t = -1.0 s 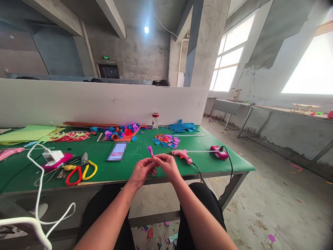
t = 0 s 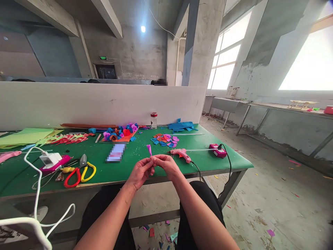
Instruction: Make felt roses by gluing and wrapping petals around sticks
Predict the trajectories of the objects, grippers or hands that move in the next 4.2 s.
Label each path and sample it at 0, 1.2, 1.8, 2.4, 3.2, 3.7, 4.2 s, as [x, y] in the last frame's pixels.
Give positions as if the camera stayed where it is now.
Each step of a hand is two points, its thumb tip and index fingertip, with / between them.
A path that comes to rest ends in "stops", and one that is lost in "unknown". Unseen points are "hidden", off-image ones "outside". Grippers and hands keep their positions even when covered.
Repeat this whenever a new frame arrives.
purple felt rosebud on a stick: [149, 149] [144, 151] [150, 154] [153, 155] [147, 161] [150, 160] [152, 137]
left hand: [155, 161]/[156, 162] [149, 158]/[148, 159] [154, 160]/[152, 160] [157, 163]/[154, 162] [149, 158]/[150, 159] [152, 159]/[152, 161] [151, 142]/[150, 144]
right hand: [153, 158]/[152, 160] [149, 164]/[150, 166] [156, 153]/[156, 156] [156, 155]/[156, 158] [154, 160]/[152, 156] [152, 160]/[149, 162] unknown

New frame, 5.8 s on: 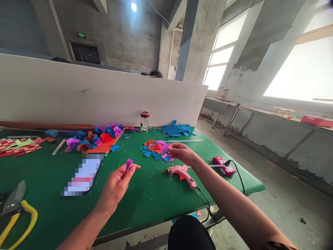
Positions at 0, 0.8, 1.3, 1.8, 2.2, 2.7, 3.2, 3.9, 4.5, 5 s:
purple felt rosebud on a stick: [129, 165] [139, 173] [140, 172] [143, 175] [142, 177] stops
purple felt petal: [164, 149] [149, 187] [152, 189] [146, 192] [142, 195] [139, 197] stops
pink hot glue gun: [183, 173] [183, 173] [183, 173] [183, 171] [184, 168] [176, 169] [160, 185] [152, 189] stops
left hand: [136, 167]/[138, 168] [150, 184]/[145, 186] [150, 184]/[146, 187] [144, 187]/[140, 190] [139, 192]/[137, 194] [136, 193]/[135, 195] stops
right hand: [169, 148]/[170, 150] [150, 189]/[151, 189] [154, 189]/[154, 193] [189, 176]/[194, 184] [185, 171]/[192, 179] [179, 177]/[172, 176] [162, 196]/[162, 196] [155, 199]/[156, 200] [155, 199]/[155, 199] [155, 198]/[157, 200]

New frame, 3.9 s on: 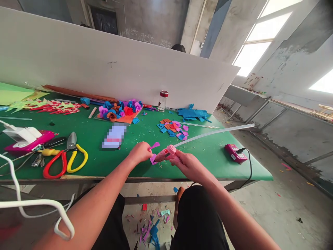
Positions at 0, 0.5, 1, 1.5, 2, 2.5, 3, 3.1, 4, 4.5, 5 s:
pink hot glue gun: [168, 153] [167, 153] [167, 153] [167, 153] [169, 152] [170, 151] [175, 148] [176, 148] [170, 152] [176, 148] [166, 153]
right hand: [171, 159]/[170, 161] [171, 159]/[169, 160] [170, 159]/[171, 162] [171, 159]/[173, 162] [172, 158]/[176, 162] [174, 157]/[178, 162] [179, 154]/[179, 157] [179, 154]/[179, 157] [174, 157]/[176, 161] [180, 154]/[180, 157] [170, 160]/[172, 163]

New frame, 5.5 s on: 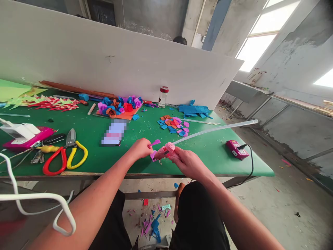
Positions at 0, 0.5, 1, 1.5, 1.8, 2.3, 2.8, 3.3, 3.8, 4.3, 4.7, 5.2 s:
purple felt rosebud on a stick: [156, 142] [156, 143] [156, 143] [152, 137] [151, 143] [148, 146] [158, 147] [159, 140] [161, 143] [165, 145] stops
purple felt petal: [153, 155] [154, 154] [155, 156] [156, 149] [155, 159] [168, 153] [177, 146] [174, 145] [170, 147] stops
pink hot glue gun: [166, 150] [171, 148] [183, 143] [189, 146] [204, 159] stops
left hand: [153, 154]/[150, 155] [150, 154]/[150, 154] [153, 153]/[151, 154] [156, 148]/[151, 150] [154, 156]/[150, 158] [152, 156]/[149, 157] [156, 160]/[152, 157] [159, 158]/[155, 159] [163, 162]/[158, 158] [166, 165]/[161, 161] stops
right hand: [171, 156]/[169, 156] [174, 154]/[175, 157] [187, 145]/[184, 149] [189, 144]/[192, 148] [162, 160]/[160, 150] [171, 151]/[167, 153] [181, 145]/[179, 147] [180, 145]/[176, 148] [175, 147]/[171, 149] [173, 147]/[168, 150] stops

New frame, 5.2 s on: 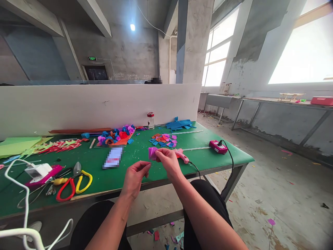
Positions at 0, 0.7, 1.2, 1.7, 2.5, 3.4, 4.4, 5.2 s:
purple felt rosebud on a stick: [150, 153] [150, 153] [150, 153] [148, 151] [150, 153] [147, 152] [143, 154] [142, 155]
purple felt petal: [153, 153] [152, 153] [153, 153] [155, 151] [153, 153] [150, 152] [147, 155] [146, 157]
left hand: [153, 165]/[151, 165] [152, 165]/[151, 166] [152, 165]/[151, 165] [151, 163]/[150, 164] [153, 164]/[151, 164] [150, 163]/[149, 164] [142, 160]/[144, 161] [141, 161]/[143, 161]
right hand: [156, 153]/[154, 155] [154, 152]/[152, 155] [156, 151]/[153, 154] [158, 151]/[155, 154] [154, 153]/[151, 156] [149, 160]/[147, 156] [144, 161]/[147, 157] [143, 163]/[148, 158]

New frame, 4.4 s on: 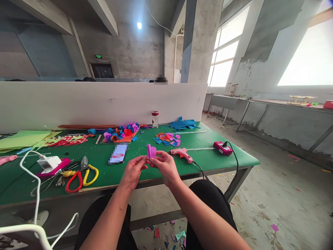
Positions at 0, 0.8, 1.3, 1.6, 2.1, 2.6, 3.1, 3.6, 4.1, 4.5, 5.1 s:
purple felt petal: [153, 152] [152, 154] [152, 154] [151, 154] [149, 154] [148, 153] [149, 152] [148, 154] [148, 154] [146, 153] [145, 153]
right hand: [150, 158]/[153, 154] [150, 159]/[153, 155] [150, 159]/[154, 156] [148, 160]/[153, 156] [147, 162]/[153, 158] [148, 161]/[150, 162] [149, 160]/[152, 160] [149, 160]/[152, 161] [150, 160]/[152, 162] [148, 161]/[148, 162] [148, 160]/[149, 162]

